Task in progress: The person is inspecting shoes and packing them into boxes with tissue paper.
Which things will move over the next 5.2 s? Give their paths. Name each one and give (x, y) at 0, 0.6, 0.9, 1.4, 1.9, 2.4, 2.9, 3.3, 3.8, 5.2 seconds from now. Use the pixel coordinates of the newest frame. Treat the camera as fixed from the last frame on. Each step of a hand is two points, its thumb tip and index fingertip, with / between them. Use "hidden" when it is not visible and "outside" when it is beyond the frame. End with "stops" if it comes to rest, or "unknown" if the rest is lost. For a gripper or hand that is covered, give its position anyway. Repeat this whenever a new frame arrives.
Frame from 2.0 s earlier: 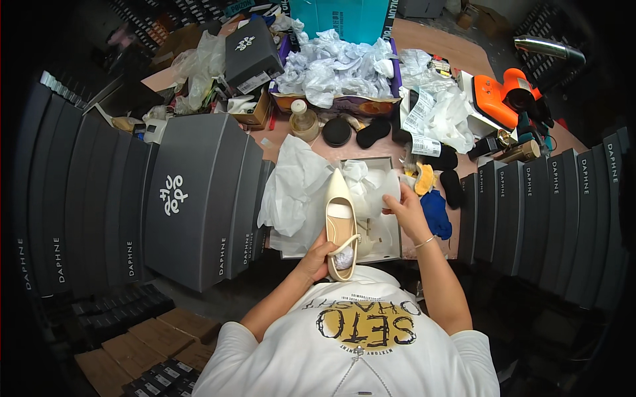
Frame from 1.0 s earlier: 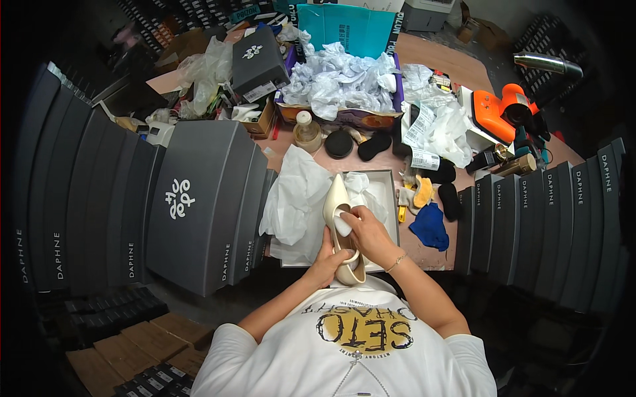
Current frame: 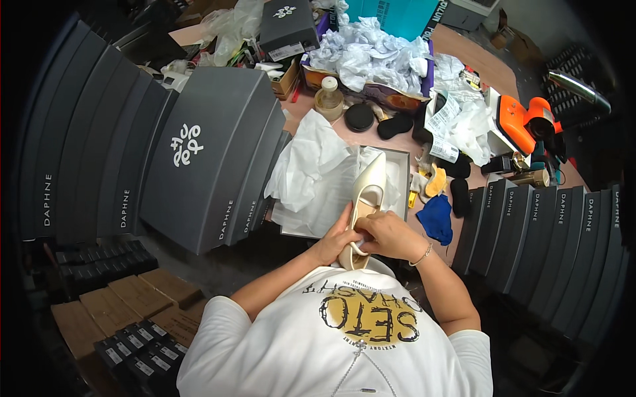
cream pointed-toe shoe: (365, 208) (365, 205) (365, 205) (366, 207) (365, 208) (353, 201) (304, 164) stops
cream pointed-toe shoe: (377, 228) (377, 228) (377, 228) (377, 228) (377, 228) (377, 228) (385, 209) (397, 237) (412, 194) (351, 234)
white tissue shoe bag: (383, 174) (383, 174) (383, 174) (383, 174) (383, 174) (383, 174) (401, 172) (340, 143) (384, 167) (384, 167)
small crumpled paper wad: hidden (374, 213) (368, 235) (378, 205) (369, 200) hidden hidden hidden hidden hidden
white shoe toe insert: (371, 196) (373, 191) (373, 193) (375, 192) (370, 187) (364, 183) hidden hidden hidden hidden
left hand: (357, 233)/(358, 202) (363, 230)/(354, 195) (361, 231)/(352, 197) (363, 228)/(354, 196) (362, 230)/(354, 197) (344, 214)/(349, 188) (355, 187)/(351, 179) (316, 120)/(324, 116) (378, 187)/(382, 182) (331, 240)/(345, 231)
right hand: (364, 244)/(364, 232) (371, 221)/(376, 206) (372, 235)/(373, 221) (374, 214)/(381, 201) (364, 210)/(374, 194) (367, 194)/(383, 166) (386, 217)/(389, 214) (410, 249)/(404, 237) (409, 218)/(417, 194) (369, 206)/(362, 195)

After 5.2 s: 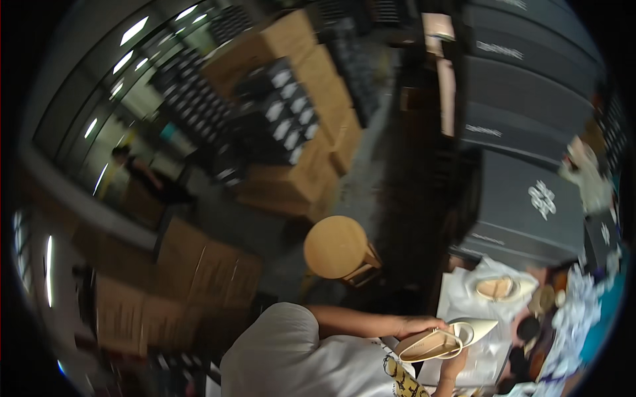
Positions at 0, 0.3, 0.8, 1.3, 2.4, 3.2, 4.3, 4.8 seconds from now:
cream pointed-toe shoe: (502, 289) (502, 289) (502, 289) (502, 289) (505, 318) (480, 342) (462, 348) (463, 350)
cream pointed-toe shoe: (444, 340) (422, 343) (448, 348) (471, 352) (477, 383) (467, 383) (493, 362) (493, 362)
small crumpled paper wad: hidden (466, 351) (469, 358) (485, 352) hidden hidden hidden hidden
left hand: (448, 326)/(451, 336) (439, 326)/(446, 328) (445, 347)/(460, 333) (461, 349)/(477, 341) (476, 314)/(489, 314) (456, 329)/(465, 340) (462, 333)/(469, 329) (484, 358)/(485, 357)
right hand: (449, 349)/(460, 342) (458, 350)/(468, 347) (461, 361)/(477, 356) (483, 343)/(501, 350) outside/(477, 369) outside/(464, 366) (481, 366)/(487, 357) (467, 396)/outside

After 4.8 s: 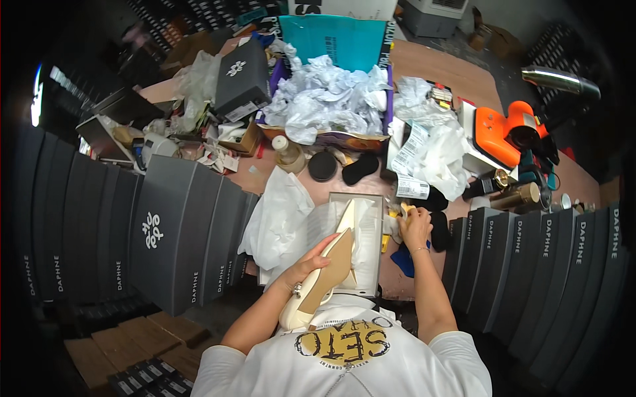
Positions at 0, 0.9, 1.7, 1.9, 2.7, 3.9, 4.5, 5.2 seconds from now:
cream pointed-toe shoe: (320, 281) (282, 271) (278, 273) (276, 275) (294, 286) (282, 256) (284, 230) (284, 230)
cream pointed-toe shoe: (347, 218) (347, 218) (347, 218) (347, 218) (347, 218) (348, 238) (311, 260) (301, 297)
yellow and white cleaning sponge: (407, 210) (288, 137) (366, 166) (321, 130) (307, 243) (365, 278) (341, 308) (313, 253)
clear plastic bottle with white cap: (287, 153) (285, 152) (335, 146) (292, 148) (285, 153) stops
left hand: (326, 259)/(338, 237) (272, 248)/(293, 232) (266, 256)/(293, 237) (258, 254)/(291, 243) (286, 259)/(311, 237) (280, 232)/(293, 208) (295, 216)/(333, 213) (304, 256)/(327, 248)
right hand: (401, 217)/(411, 211) (288, 150)/(282, 139) (365, 148)/(369, 143) (308, 143)/(310, 126) (304, 264)/(308, 259) (350, 260)/(357, 249) (324, 292)/(319, 291) (310, 271)/(319, 270)

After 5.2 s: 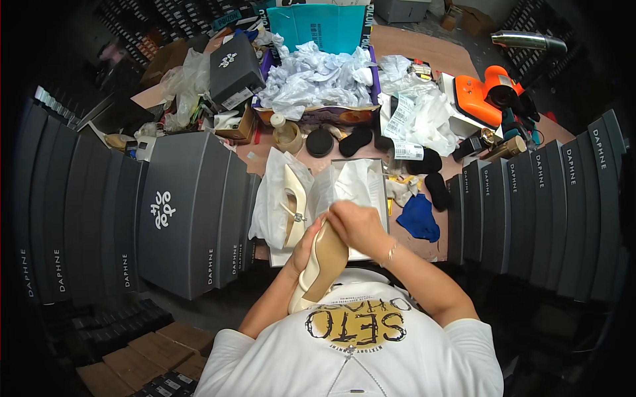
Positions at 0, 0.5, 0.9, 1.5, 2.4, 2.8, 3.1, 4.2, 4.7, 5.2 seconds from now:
cream pointed-toe shoe: (320, 264) (318, 256) (322, 242) (415, 210) (414, 219) (414, 219) (409, 224) (384, 249) (358, 243) (373, 239)
white tissue shoe bag: (354, 186) (354, 186) (354, 186) (353, 191) (301, 242) (332, 239) (352, 198) (338, 199) (348, 216) (351, 221)
yellow and white cleaning sponge: (327, 215) (369, 197) (398, 184) (400, 189) stops
left hand: (318, 220)/(338, 213) (313, 215)/(335, 212) (305, 200)/(331, 194) (342, 186)/(339, 179) (294, 234)/(297, 225) (281, 218)/(286, 207) (317, 213)/(327, 196) (321, 196)/(319, 193) (321, 217)/(321, 213) (325, 229)/(325, 223)
right hand: (326, 232)/(335, 230) (333, 234)/(340, 230) (388, 203)/(402, 181) (418, 236)/(426, 222) (330, 265)/(332, 238) (369, 226)/(369, 212) (387, 216)/(382, 192) (387, 289)/(390, 265) (357, 255)/(362, 235) (391, 238)/(369, 235)

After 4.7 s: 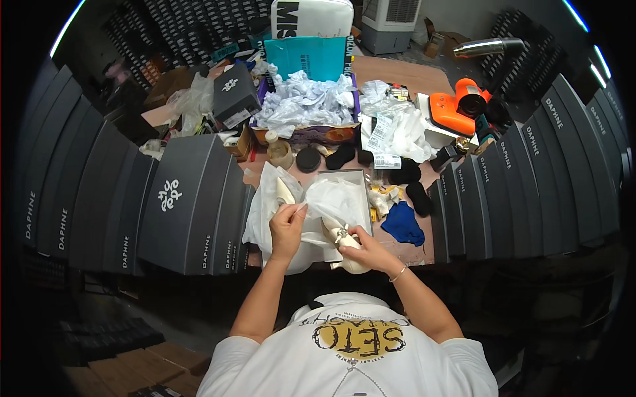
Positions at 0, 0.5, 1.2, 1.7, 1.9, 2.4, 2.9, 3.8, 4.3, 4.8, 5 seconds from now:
cream pointed-toe shoe: (343, 241) (357, 238) (342, 204) (329, 226) (336, 241) (336, 237) (337, 228) (439, 217) (363, 201) (324, 224) (332, 222)
white tissue shoe bag: (330, 205) (333, 209) (337, 200) (331, 205) (336, 213) (338, 228) (333, 226) (438, 215) (362, 199) (323, 223) (331, 222)
translucent white foam sheet: (313, 250) (313, 250) (313, 250) (313, 250) (313, 250) (313, 250) (313, 250) (328, 212) (326, 205) (361, 203) (361, 203)
left hand: (307, 212)/(308, 209) (311, 223)/(311, 218) (354, 245)/(361, 232) (315, 226)/(320, 222) (324, 230)/(329, 228) (314, 227)/(316, 224) (265, 235)/(291, 233) (358, 224)/(340, 209) (377, 189)/(382, 192) (319, 275)/(319, 276) (306, 262)/(315, 269)
right hand: (341, 249)/(346, 233) (372, 232)/(353, 233) (340, 252)/(340, 233) (334, 237)/(338, 230) (347, 257)/(352, 244) (367, 231)/(367, 224) (363, 213)/(350, 215) (446, 227)/(437, 217) (374, 220)/(358, 209) (329, 240)/(325, 232) (340, 241)/(339, 233)

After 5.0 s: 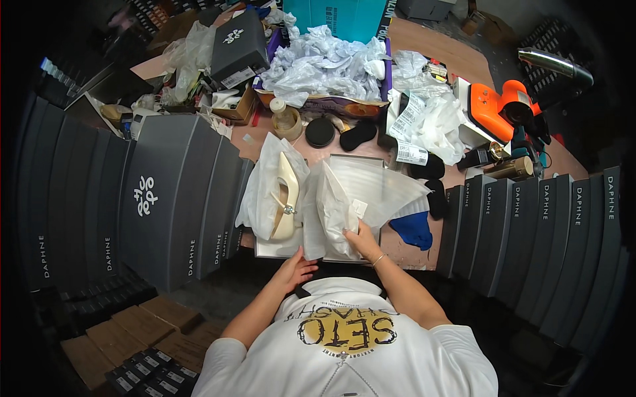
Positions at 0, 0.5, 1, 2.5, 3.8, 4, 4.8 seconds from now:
cream pointed-toe shoe: (285, 198) (285, 198) (285, 198) (285, 198) (403, 199) (407, 204) (320, 294)
cream pointed-toe shoe: (337, 210) (350, 203) (353, 210) hidden hidden hidden hidden
white tissue shoe bag: (263, 189) (263, 189) (263, 189) (263, 189) (354, 165) (348, 190) (295, 268)
white tissue shoe bag: (336, 210) (352, 206) (358, 216) hidden hidden hidden hidden
translucent white foam sheet: (374, 196) (348, 193) (344, 205) (389, 207) (379, 230) stops
left hand: (304, 250)/(312, 257) (340, 247)/(325, 218) (296, 242)/(296, 237) (352, 217)/(353, 202) (340, 185)/(334, 194) (334, 208)/(326, 211) (287, 289)/(290, 270)
right hand: (343, 233)/(343, 221) (353, 239)/(362, 222) (388, 205)/(392, 206) (364, 217)/(371, 205) (427, 227)/(400, 199) (435, 231)/(404, 203) (323, 312)/(311, 275)

